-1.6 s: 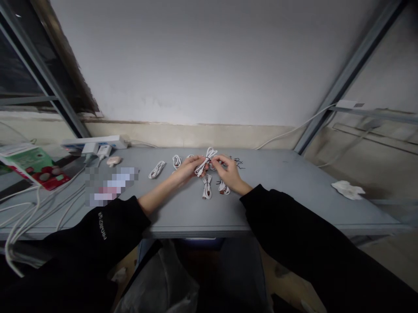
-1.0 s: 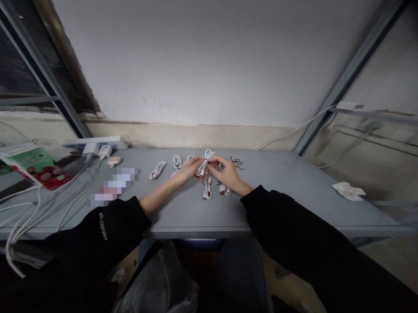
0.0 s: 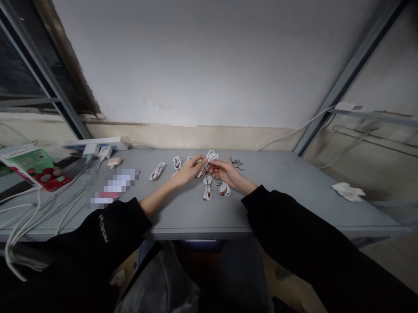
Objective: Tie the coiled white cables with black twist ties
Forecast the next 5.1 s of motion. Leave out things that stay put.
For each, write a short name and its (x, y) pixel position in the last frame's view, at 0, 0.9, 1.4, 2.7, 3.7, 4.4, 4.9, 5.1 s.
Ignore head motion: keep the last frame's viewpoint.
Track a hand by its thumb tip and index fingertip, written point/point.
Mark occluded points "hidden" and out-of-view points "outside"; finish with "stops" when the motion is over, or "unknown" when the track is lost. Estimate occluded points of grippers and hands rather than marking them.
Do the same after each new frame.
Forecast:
coiled white cable: (208, 163) (206, 166) (204, 161) (195, 164) (189, 180) (188, 190) stops
black twist tie: (208, 162) (207, 162) (206, 163) (212, 160) (228, 152) hidden hidden hidden
left hand: (210, 159)/(207, 166) (210, 161)/(206, 167) (205, 158)/(206, 164) (208, 156)/(207, 162) (198, 171)/(197, 169) (195, 178)/(196, 176) (193, 180)/(197, 178) (198, 178)/(199, 177)
right hand: (210, 161)/(210, 167) (210, 167)/(212, 175) (211, 163)/(213, 171) (215, 160)/(215, 164) (230, 161)/(230, 164) (226, 162)/(228, 164) (206, 175)/(209, 175) (204, 178)/(206, 177)

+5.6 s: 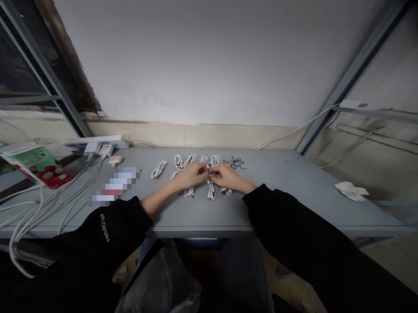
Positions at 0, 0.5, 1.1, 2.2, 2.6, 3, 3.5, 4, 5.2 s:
coiled white cable: (211, 185) (209, 176) (208, 165) (209, 163) (209, 161) stops
left hand: (207, 173)/(207, 176) (214, 167)/(209, 164) (212, 166)/(210, 173) (212, 160)/(214, 165) (215, 170)/(214, 162) (212, 166)/(211, 164) (208, 163)/(209, 166) (208, 160)/(209, 163) (208, 160)/(210, 161)
right hand: (209, 177)/(210, 180) (213, 164)/(211, 162) (214, 160)/(214, 154) (208, 165)/(207, 167) (209, 165)/(210, 166) (211, 164)/(210, 166) stops

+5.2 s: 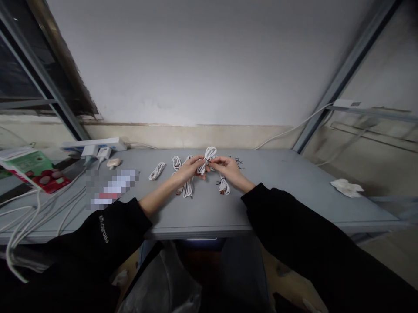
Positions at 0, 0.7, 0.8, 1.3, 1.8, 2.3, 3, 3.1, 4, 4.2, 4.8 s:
coiled white cable: (206, 160) (206, 161) (206, 161) (205, 163) (206, 165) (205, 165) (194, 155) (192, 158) (203, 179) (203, 181) (202, 183)
black twist tie: (207, 160) (206, 162) (206, 163) hidden hidden hidden (212, 157) (213, 153) hidden hidden hidden
left hand: (207, 160)/(208, 162) (206, 164)/(204, 166) (206, 165)/(204, 166) (207, 167)/(204, 169) (208, 164)/(206, 167) (207, 164)/(207, 168) (195, 154)/(196, 157) (195, 154)/(196, 158) (211, 175)/(209, 167) (211, 176)/(209, 169) (213, 177)/(210, 171)
right hand: (209, 163)/(209, 164) (211, 163)/(210, 165) (211, 163)/(210, 165) (210, 164)/(210, 166) (208, 165)/(207, 165) (207, 166)/(208, 167) (214, 158)/(215, 159) (219, 155)/(220, 156) (237, 160)/(238, 161) (236, 157)/(238, 157) (216, 175)/(220, 174)

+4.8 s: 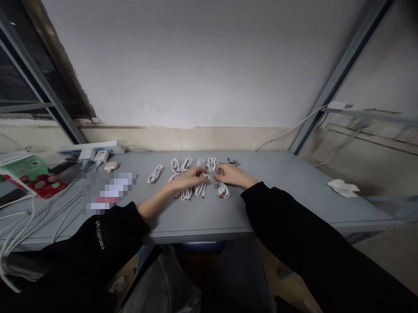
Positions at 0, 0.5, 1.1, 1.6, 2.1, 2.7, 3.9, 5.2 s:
coiled white cable: (223, 188) (216, 175) (211, 170) (207, 169) (204, 168) (204, 166) (206, 165) (208, 164)
black twist tie: (217, 177) (216, 173) (212, 168) hidden hidden (207, 165) (210, 167) (230, 153)
left hand: (211, 179)/(208, 174) (212, 174)/(213, 169) (212, 172)/(209, 178) (208, 168)/(211, 171) (208, 168)/(211, 168) (206, 167)/(210, 165) (206, 165)/(209, 168) (207, 165)/(207, 162)
right hand: (214, 178)/(218, 176) (213, 160)/(215, 161) (215, 158)/(216, 158) (208, 166)/(207, 165) (208, 165)/(207, 164) (209, 163)/(210, 165) (209, 167)/(212, 169) (232, 154)/(232, 158)

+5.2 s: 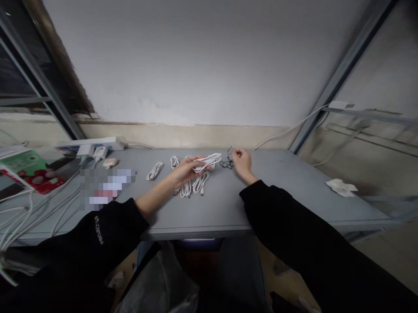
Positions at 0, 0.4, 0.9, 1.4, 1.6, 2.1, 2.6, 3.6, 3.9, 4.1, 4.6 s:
coiled white cable: (208, 162) (209, 165) (209, 167) (209, 171) (211, 175) (212, 167) (218, 173) (215, 182) stops
black twist tie: (230, 151) (229, 160) hidden hidden hidden hidden hidden hidden hidden hidden hidden
left hand: (206, 163)/(206, 160) (207, 166)/(207, 163) (208, 167)/(210, 165) (209, 170)/(210, 167) (210, 172)/(210, 165) (210, 170)/(207, 164) (211, 171)/(211, 170) (206, 164)/(206, 168) (203, 164)/(204, 168) stops
right hand: (232, 152)/(232, 156) (229, 157)/(235, 163) (220, 156)/(221, 161) (211, 168)/(210, 171) (211, 176)/(208, 178) (211, 169)/(210, 168) (211, 159)/(218, 167) (208, 173)/(211, 172) (212, 164)/(218, 171) (217, 162)/(221, 170) (228, 156)/(228, 163)

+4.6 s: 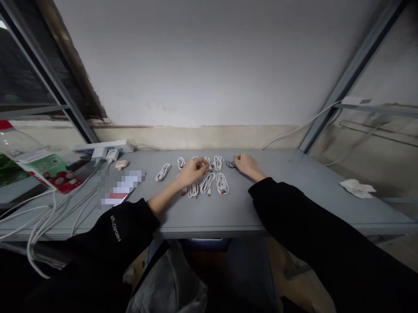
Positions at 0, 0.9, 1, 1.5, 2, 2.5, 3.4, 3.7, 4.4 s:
coiled white cable: (163, 172) (163, 172) (163, 172) hidden hidden hidden (223, 165) (222, 169) (212, 157)
left hand: (208, 166)/(209, 168) (206, 171)/(210, 172) (206, 171)/(210, 173) (179, 156)/(173, 150) (172, 174)/(170, 170) (169, 158)/(167, 153) (220, 168)/(220, 165) (217, 173)/(219, 177) (212, 160)/(210, 165)
right hand: (235, 156)/(235, 163) (234, 159)/(235, 164) (234, 159)/(235, 164) (234, 159)/(235, 164) (234, 159)/(236, 164) (235, 156)/(237, 160) (219, 162)/(216, 163) (215, 169)/(217, 170) (236, 155)/(236, 156)

